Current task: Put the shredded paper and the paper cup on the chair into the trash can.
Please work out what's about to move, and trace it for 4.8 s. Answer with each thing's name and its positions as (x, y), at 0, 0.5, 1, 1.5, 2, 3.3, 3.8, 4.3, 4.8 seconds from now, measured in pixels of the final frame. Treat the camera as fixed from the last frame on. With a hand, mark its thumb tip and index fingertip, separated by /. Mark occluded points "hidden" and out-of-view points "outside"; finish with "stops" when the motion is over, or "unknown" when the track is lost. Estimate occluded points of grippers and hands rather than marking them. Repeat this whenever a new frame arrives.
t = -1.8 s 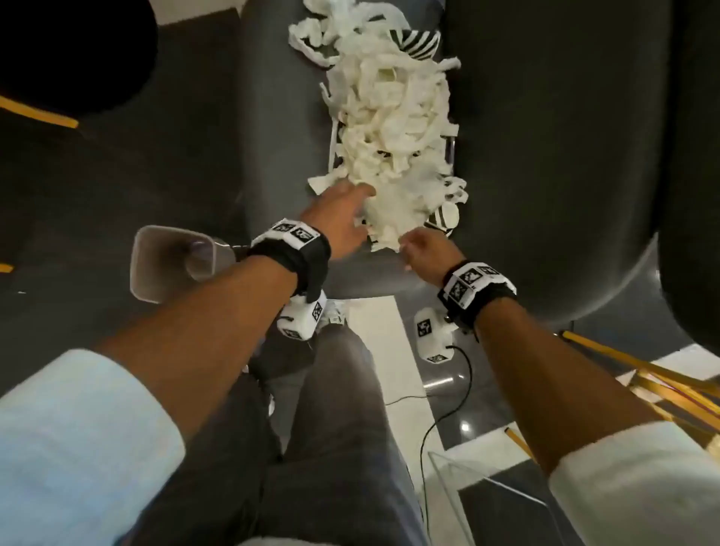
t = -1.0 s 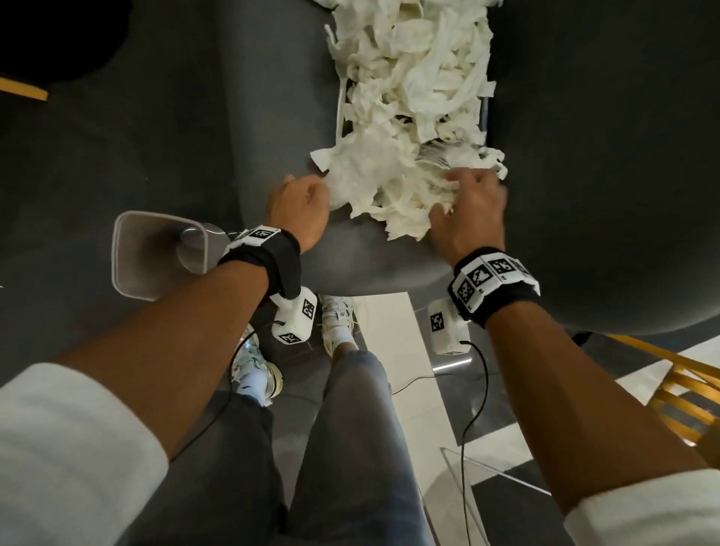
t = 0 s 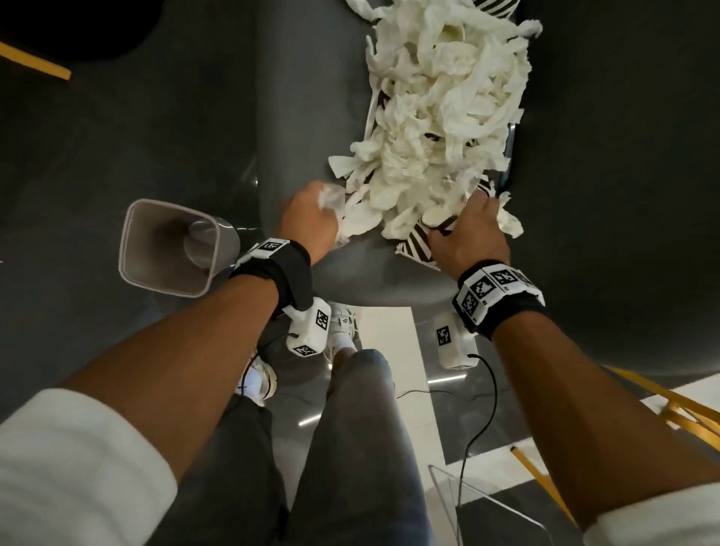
black-and-white striped paper cup: (420, 244) (372, 217) (267, 236) (144, 250) (159, 247) hidden hidden hidden hidden
white paper strip with clear plastic: (347, 212) (301, 225) (180, 234) (151, 271) (158, 259) hidden (191, 233) stops
bunch of white shredded paper: hidden hidden hidden hidden hidden (447, 81) (422, 92) (323, 134) (231, 147)
left hand: (325, 209)/(330, 188) (271, 246)/(270, 250) (122, 226)/(132, 218) (125, 254)/(117, 250) (155, 269)/(153, 253) (421, 36)/(419, 57) (420, 124)/(405, 75) (302, 132)/(304, 147) (211, 147)/(222, 154)
right hand: (436, 231)/(465, 205) (388, 223)/(401, 210) (285, 231)/(292, 220) (163, 239)/(169, 227) (170, 250)/(197, 241) (490, 105)/(479, 102) (445, 110)/(440, 109) (368, 116)/(388, 64) (351, 141)/(349, 119)

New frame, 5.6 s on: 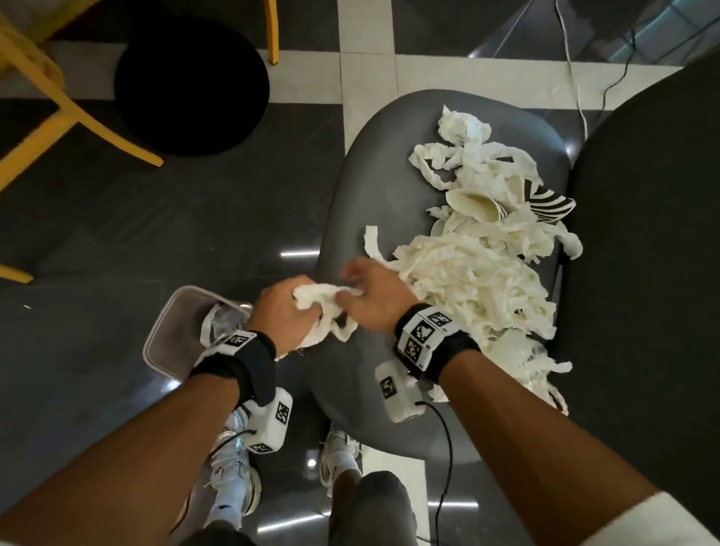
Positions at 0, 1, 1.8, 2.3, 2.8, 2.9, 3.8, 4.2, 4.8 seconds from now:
black-and-white striped paper cup: (477, 205) (444, 189) (226, 335) hidden hidden hidden hidden hidden hidden
black-and-white striped paper cup: (549, 204) (549, 204) (549, 204) (549, 204) (549, 204) (549, 204) (524, 193) (487, 206) (376, 218)
bunch of white shredded paper: (324, 310) (227, 309) (129, 365) (138, 345) (137, 303) stops
bunch of white shredded paper: (461, 149) (461, 149) (461, 149) (461, 149) (461, 149) (461, 149) (398, 178) (318, 239) (330, 210)
left hand: (313, 307)/(321, 297) (242, 293)/(244, 299) (192, 365)/(191, 361) (178, 335)/(182, 321) (355, 230)/(367, 220) (409, 204)/(422, 182) (394, 158)/(373, 181) (287, 244)/(299, 221) (354, 243)/(349, 195)
right hand: (339, 292)/(341, 278) (450, 196)/(458, 188) (210, 343)/(218, 338) (220, 333)/(218, 331) (428, 269)/(417, 263) (468, 261)/(458, 256) (533, 213)/(533, 192) (479, 232)/(497, 204) (373, 218)/(381, 206)

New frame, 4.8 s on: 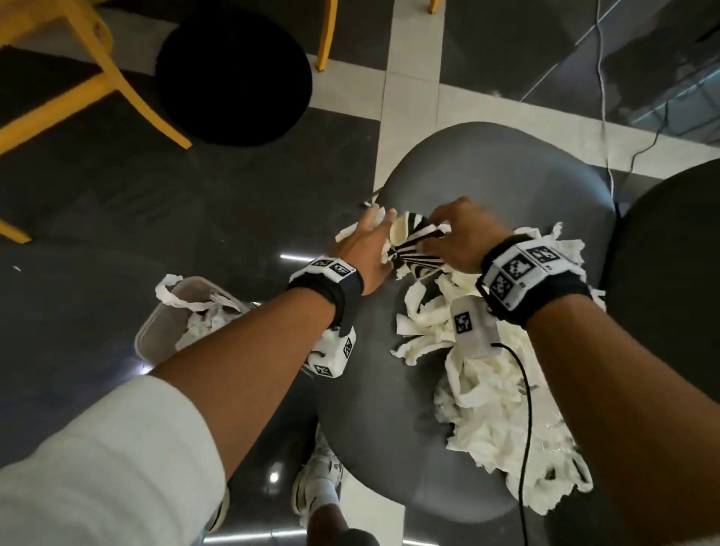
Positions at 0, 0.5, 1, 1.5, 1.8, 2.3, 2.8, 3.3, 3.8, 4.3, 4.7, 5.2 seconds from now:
black-and-white striped paper cup: (414, 242) (321, 254) (185, 320) (235, 333) (241, 329) (241, 329) (241, 329) (241, 329) (241, 329) hidden hidden hidden
bunch of white shredded paper: (366, 225) (309, 295) (146, 360) (193, 325) (206, 331) (206, 331) (206, 331) (206, 331) (206, 331) (206, 331) hidden hidden
bunch of white shredded paper: hidden hidden hidden hidden hidden (499, 289) (429, 253) (370, 317) (369, 334) (241, 314) (114, 334) (192, 335)
left hand: (388, 264)/(390, 214) (308, 225)/(326, 239) (139, 293)/(166, 306) (166, 338)/(181, 316) (198, 284)/(211, 280) (484, 324)/(500, 262) (418, 217)/(420, 238) (355, 310)/(355, 300) (362, 354)/(360, 324) (244, 305)/(258, 299) (110, 324)/(121, 314) (184, 325)/(181, 311)
right hand: (420, 243)/(427, 231) (323, 251)/(334, 235) (155, 319)/(146, 307) (208, 332)/(216, 316) (239, 313)/(233, 311) (536, 322)/(525, 311) (491, 304)/(518, 268) (417, 316)/(417, 255) (391, 358)/(384, 306) (251, 307)/(243, 293) (118, 316)/(119, 308) (198, 332)/(220, 316)

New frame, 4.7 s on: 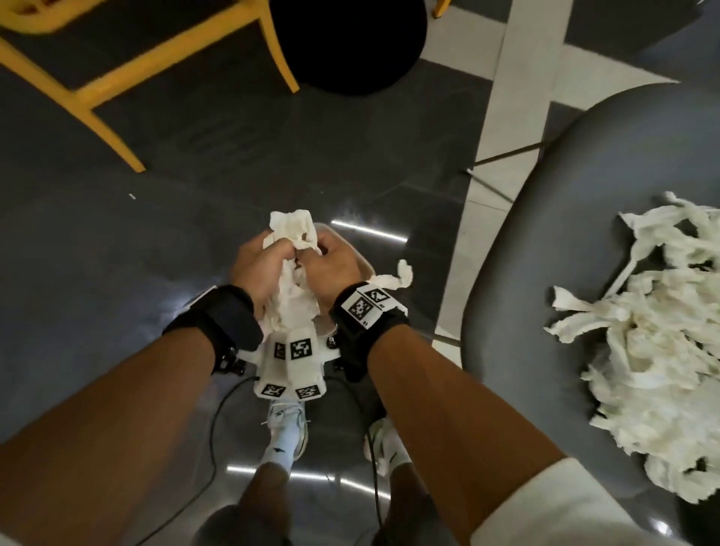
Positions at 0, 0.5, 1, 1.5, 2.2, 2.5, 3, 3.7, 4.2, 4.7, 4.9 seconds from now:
white plastic spoon: hidden hidden hidden hidden (592, 264) (557, 283) (493, 268) (469, 248) (398, 198) stops
bunch of white shredded paper: (292, 265) (314, 279) (328, 248) (328, 248) (328, 248) (328, 248) (328, 248) (328, 248) hidden hidden hidden
bunch of white shredded paper: hidden hidden hidden outside (676, 219) (623, 246) (625, 260) (596, 231) (333, 254) (304, 273) (312, 268)
left hand: (294, 255)/(304, 246) (317, 268)/(309, 255) (310, 273)/(323, 270) (632, 260)/(652, 230) (609, 209)/(606, 203) (575, 290)/(582, 259) (562, 263)/(558, 257) (549, 243)/(540, 248) (318, 272)/(319, 286) (304, 291)/(300, 270) (317, 293)/(311, 265)
right hand: (300, 247)/(296, 240) (320, 277)/(336, 265) (370, 276)/(365, 268) (700, 294)/(690, 284) (707, 327)/(719, 287) outside outside outside (371, 250)/(368, 244) (311, 280)/(329, 270) (332, 286)/(343, 272)

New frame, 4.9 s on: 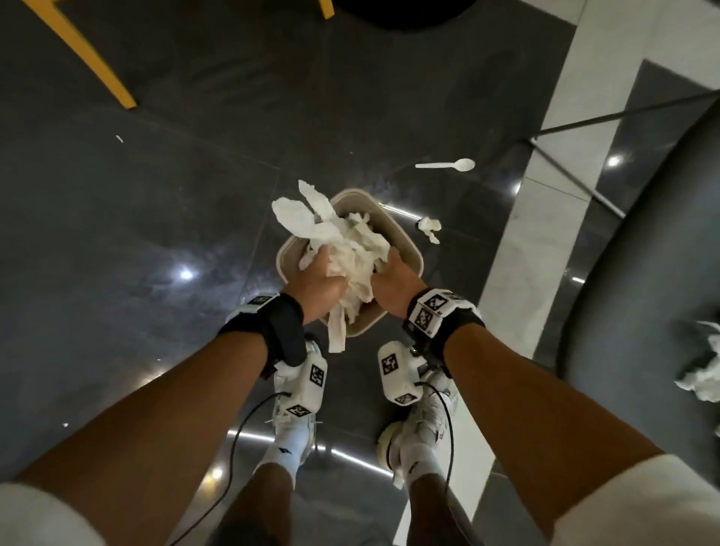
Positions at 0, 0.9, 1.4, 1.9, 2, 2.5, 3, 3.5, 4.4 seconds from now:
white plastic spoon: (448, 165) (448, 165) (448, 165) (448, 165) (448, 165) (442, 161) (419, 169) (325, 190) hidden
small white paper scrap: (429, 229) (429, 229) (429, 229) (429, 229) (427, 225) (433, 174) (402, 188) (353, 210) hidden
left hand: (352, 284)/(343, 246) (328, 216)/(341, 205) (349, 206)/(366, 179) (317, 193)/(341, 161) (317, 196)/(347, 157) (321, 188)/(349, 149) (321, 184)/(349, 148) (321, 217)/(330, 183) (474, 310)/(473, 265)
right hand: (369, 275)/(381, 256) (356, 264)/(354, 252) (390, 247)/(382, 249) (442, 223)/(429, 217) (432, 234)/(419, 224) (437, 180)/(435, 173) (429, 176)/(429, 169) (344, 216)/(339, 206) (583, 325)/(546, 309)

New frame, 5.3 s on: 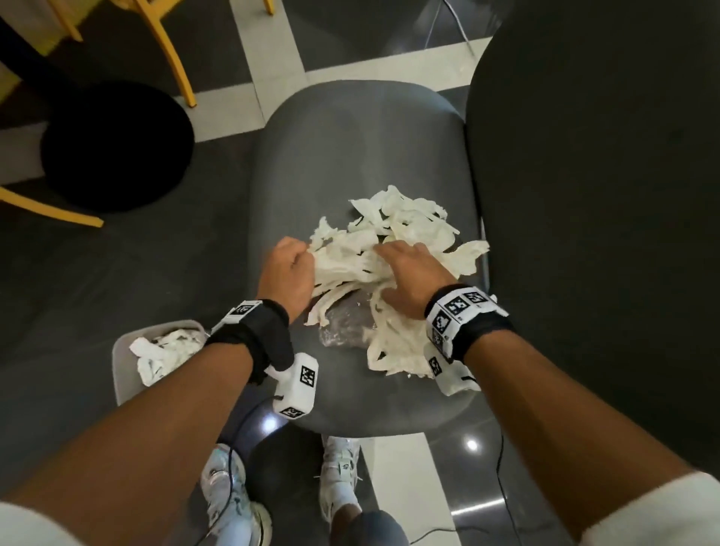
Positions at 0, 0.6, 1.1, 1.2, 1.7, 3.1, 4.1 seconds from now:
bunch of white shredded paper: (349, 257) (337, 241) (287, 248) (271, 256) (212, 267) (151, 355) (161, 359)
left hand: (304, 255)/(313, 263) (361, 264)/(363, 248) (275, 231)/(272, 224) (258, 241)/(263, 237) (190, 249)/(190, 234) (161, 376)/(160, 353) (264, 285)/(253, 236)
right hand: (389, 289)/(378, 245) (353, 247)/(342, 240) (414, 226)/(420, 199) (390, 221)/(413, 190) (427, 189)/(428, 184) (157, 372)/(155, 359) (274, 242)/(273, 238)

